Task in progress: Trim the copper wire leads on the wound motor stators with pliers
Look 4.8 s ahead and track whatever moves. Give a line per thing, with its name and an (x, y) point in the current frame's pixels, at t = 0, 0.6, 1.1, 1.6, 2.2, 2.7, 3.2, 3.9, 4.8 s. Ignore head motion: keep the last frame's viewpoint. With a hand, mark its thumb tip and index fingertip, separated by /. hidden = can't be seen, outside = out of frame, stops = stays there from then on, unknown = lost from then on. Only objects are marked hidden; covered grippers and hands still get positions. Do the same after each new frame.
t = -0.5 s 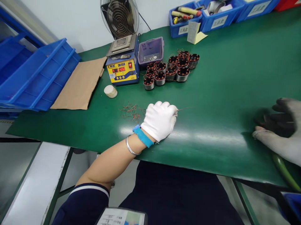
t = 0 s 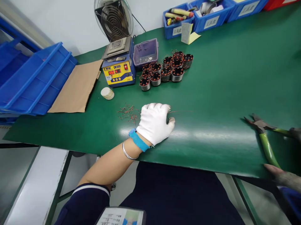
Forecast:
green-handled cutting pliers: (266, 131) (258, 115) (189, 131) (184, 128) (190, 112) (179, 131) (172, 144) (175, 140) (193, 105)
left hand: (171, 118)/(168, 109) (167, 115)/(168, 114) (168, 115)/(169, 115) (170, 117)/(169, 115) (170, 114)/(163, 108) (169, 123)/(169, 119) (170, 114)/(170, 118) (175, 107)/(169, 93) (168, 116)/(164, 105)

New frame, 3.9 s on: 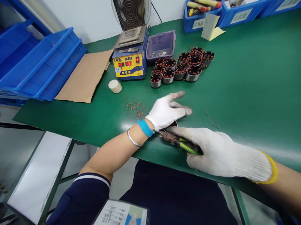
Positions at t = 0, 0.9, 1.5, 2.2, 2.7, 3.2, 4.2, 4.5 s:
green-handled cutting pliers: (184, 144) (216, 110) (197, 128) (194, 123) (202, 123) (209, 124) (201, 126) (201, 126)
copper-wound motor stator: (171, 126) (169, 117) (170, 117) (172, 117) (173, 117) (165, 118) outside hidden
left hand: (187, 109)/(182, 92) (177, 117)/(174, 105) (178, 114)/(175, 107) (177, 115)/(174, 111) (176, 115)/(174, 111) (179, 126)/(169, 101) (180, 101)/(171, 93) (182, 106)/(176, 97)
right hand: (189, 152)/(166, 129) (207, 125)/(203, 110) (198, 135)/(184, 118) (196, 130)/(183, 114) unknown

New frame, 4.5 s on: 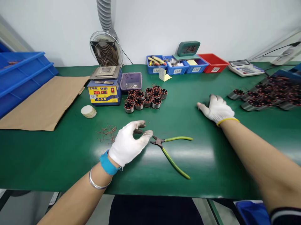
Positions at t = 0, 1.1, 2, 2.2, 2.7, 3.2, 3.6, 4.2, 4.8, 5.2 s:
green-handled cutting pliers: (166, 146) (163, 147) (200, 128) stops
copper-wound motor stator: (129, 108) (129, 108) (129, 108) (129, 108) (129, 108) (129, 108) (131, 109) (164, 139) (165, 145) (165, 145)
left hand: (149, 130)/(145, 123) (141, 122)/(135, 114) (86, 108)/(95, 100) (87, 111)/(96, 104) (66, 122)/(71, 102) (84, 115)/(89, 104) (110, 113)/(110, 104) (164, 153)/(153, 118) (172, 154)/(165, 123) (168, 154)/(164, 123)
right hand: (199, 101)/(211, 96) (161, 150)/(155, 129) (147, 143)/(150, 123) (121, 148)/(121, 125) (110, 159)/(107, 129) (127, 113)/(120, 101) (129, 114)/(123, 103) (162, 133)/(162, 120) unknown

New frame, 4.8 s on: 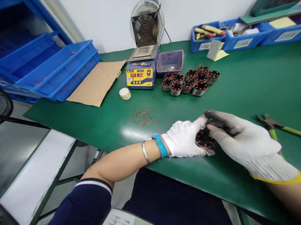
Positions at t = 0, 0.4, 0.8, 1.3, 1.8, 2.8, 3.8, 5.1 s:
copper-wound motor stator: (206, 139) (204, 140) (198, 137) (198, 138) (195, 136) (196, 138) (197, 138) (194, 140)
left hand: (215, 151)/(210, 114) (207, 149)/(208, 114) (207, 153)/(201, 111) (201, 149)/(200, 112) (199, 147)/(200, 111) (208, 159)/(201, 118) (194, 132)/(194, 118) (201, 158)/(194, 113)

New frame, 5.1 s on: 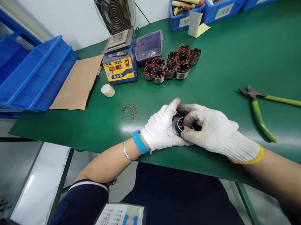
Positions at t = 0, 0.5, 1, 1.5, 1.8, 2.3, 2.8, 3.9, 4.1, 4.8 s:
copper-wound motor stator: (181, 126) (181, 124) (181, 122) (179, 123) (179, 122) (183, 124) (176, 121) (177, 125) stops
left hand: (190, 142)/(179, 99) (190, 134)/(181, 96) (189, 131)/(180, 99) (191, 136)/(177, 97) (172, 117)/(170, 114) (187, 131)/(193, 110) (183, 129)/(177, 100) (186, 130)/(179, 117) (184, 129)/(180, 118) (183, 128)/(182, 119)
right hand: (182, 129)/(187, 131) (193, 126)/(199, 128) (193, 128)/(201, 132) (192, 123)/(196, 121) (188, 126)/(182, 118) (187, 124)/(190, 124) (184, 129)/(180, 108) (198, 142)/(204, 148) (187, 128)/(188, 125) (186, 118)/(190, 123)

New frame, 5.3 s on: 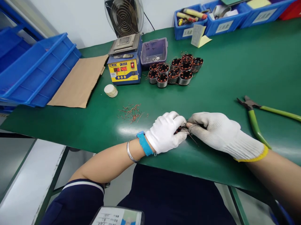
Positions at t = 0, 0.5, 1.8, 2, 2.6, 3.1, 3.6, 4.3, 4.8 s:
copper-wound motor stator: (180, 129) (177, 131) (191, 126) (194, 127) (194, 126) (191, 138) (188, 138) (182, 130) (183, 131)
left hand: (185, 131)/(184, 127) (186, 124)/(179, 131) (199, 137)/(197, 124) (193, 155)/(205, 125) (194, 128)/(195, 124) (208, 138)/(187, 117) (195, 118)/(186, 123) (187, 136)/(181, 127) (184, 138)/(184, 132)
right hand: (187, 124)/(188, 129) (182, 138)/(185, 142) (200, 126)/(205, 139) (203, 126)/(216, 139) (199, 126)/(206, 139) (202, 131)/(211, 144) (194, 129)/(208, 143) (193, 134)/(204, 142) unknown

